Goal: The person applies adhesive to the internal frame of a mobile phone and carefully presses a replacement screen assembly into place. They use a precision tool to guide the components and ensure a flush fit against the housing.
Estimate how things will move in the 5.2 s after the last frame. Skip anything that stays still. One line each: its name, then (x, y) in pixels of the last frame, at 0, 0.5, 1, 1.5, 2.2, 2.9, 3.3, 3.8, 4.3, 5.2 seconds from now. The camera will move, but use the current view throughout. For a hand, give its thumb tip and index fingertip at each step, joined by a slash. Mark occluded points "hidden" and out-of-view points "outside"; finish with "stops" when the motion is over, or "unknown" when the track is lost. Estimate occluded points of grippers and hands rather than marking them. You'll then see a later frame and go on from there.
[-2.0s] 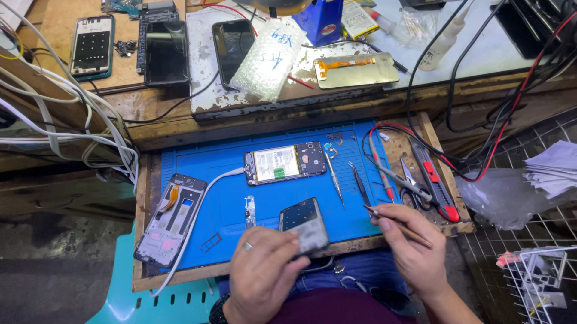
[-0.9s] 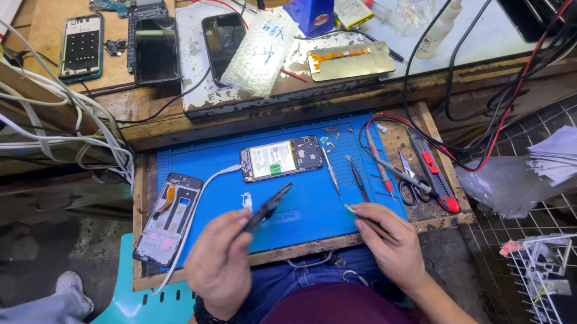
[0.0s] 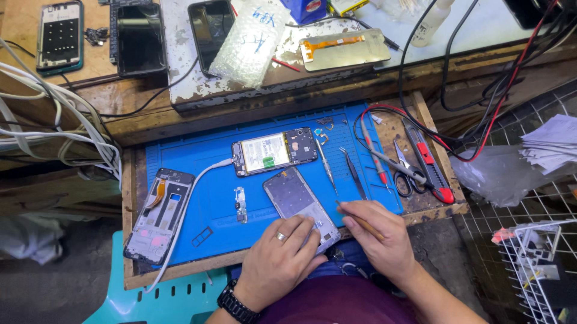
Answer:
right hand: (346, 220)/(343, 205) (358, 250)/(358, 238) (355, 253)/(351, 236) (353, 253)/(348, 236) (353, 253)/(344, 233) (354, 256)/(347, 236) (358, 253)/(355, 238) (356, 253)/(350, 237) stops

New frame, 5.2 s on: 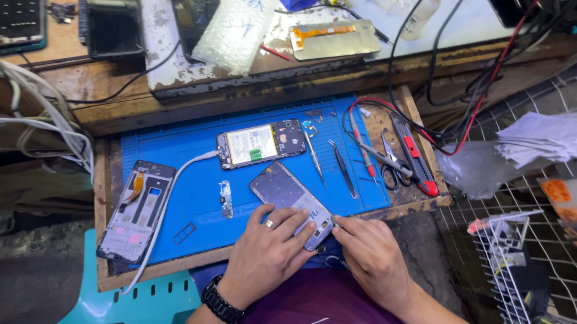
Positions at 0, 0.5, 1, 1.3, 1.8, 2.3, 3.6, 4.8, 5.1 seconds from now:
right hand: (343, 245)/(336, 229) (340, 240)/(332, 224) (333, 234)/(326, 218) (333, 233)/(327, 218) (317, 224)/(311, 208) (323, 229)/(316, 213) (341, 229)/(338, 220) stops

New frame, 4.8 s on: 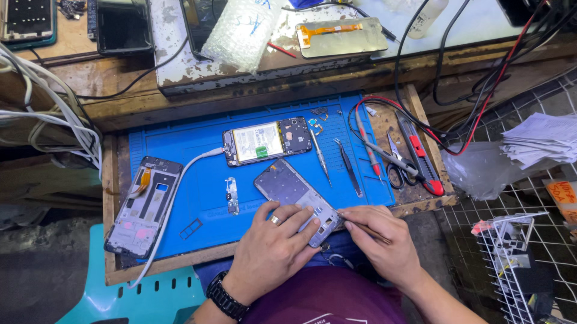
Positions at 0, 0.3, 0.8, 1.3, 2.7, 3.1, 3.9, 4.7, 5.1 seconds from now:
thin brown-handled precision tool: (365, 229) (366, 230) (363, 230) (366, 231) (363, 228) (361, 227) (354, 219) stops
right hand: (350, 226)/(345, 215) (349, 226)/(345, 217) (347, 226)/(343, 216) (349, 227)/(345, 217) (346, 222)/(341, 213) (345, 222)/(340, 212) (339, 216)/(334, 207) stops

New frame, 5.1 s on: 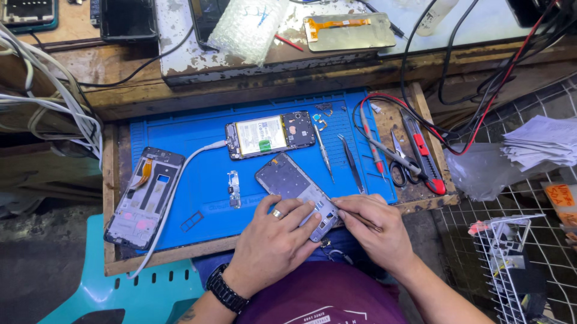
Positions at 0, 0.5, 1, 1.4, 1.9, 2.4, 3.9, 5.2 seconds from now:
thin brown-handled precision tool: (359, 217) (359, 216) (358, 206) (317, 183) (357, 184) (400, 186) (354, 216) (356, 212)
right hand: (344, 216)/(339, 204) (342, 211)/(338, 202) (343, 201)/(338, 188) (326, 203)/(315, 193) (326, 206)/(313, 195) (382, 186)/(380, 180) (342, 214)/(338, 204) (340, 209)/(335, 201)

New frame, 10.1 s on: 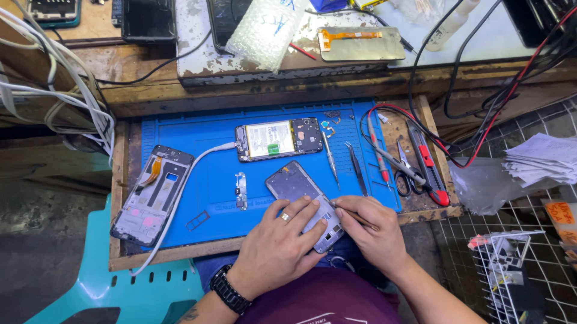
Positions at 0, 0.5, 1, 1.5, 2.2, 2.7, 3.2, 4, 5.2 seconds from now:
thin brown-handled precision tool: (356, 216) (356, 214) (322, 180) (386, 214) (373, 242) (355, 232) (369, 246) (367, 245) hidden
left hand: (318, 254)/(323, 224) (318, 255)/(324, 224) (320, 255)/(323, 225) (321, 254)/(324, 222) (325, 258)/(324, 222) (328, 264)/(321, 224) stops
right hand: (339, 210)/(338, 202) (340, 210)/(339, 202) (322, 202)/(316, 190) (369, 207)/(371, 197) (352, 234)/(351, 215) (342, 225)/(338, 210) (354, 238)/(350, 225) (353, 235)/(350, 223) (334, 223)/(333, 209)

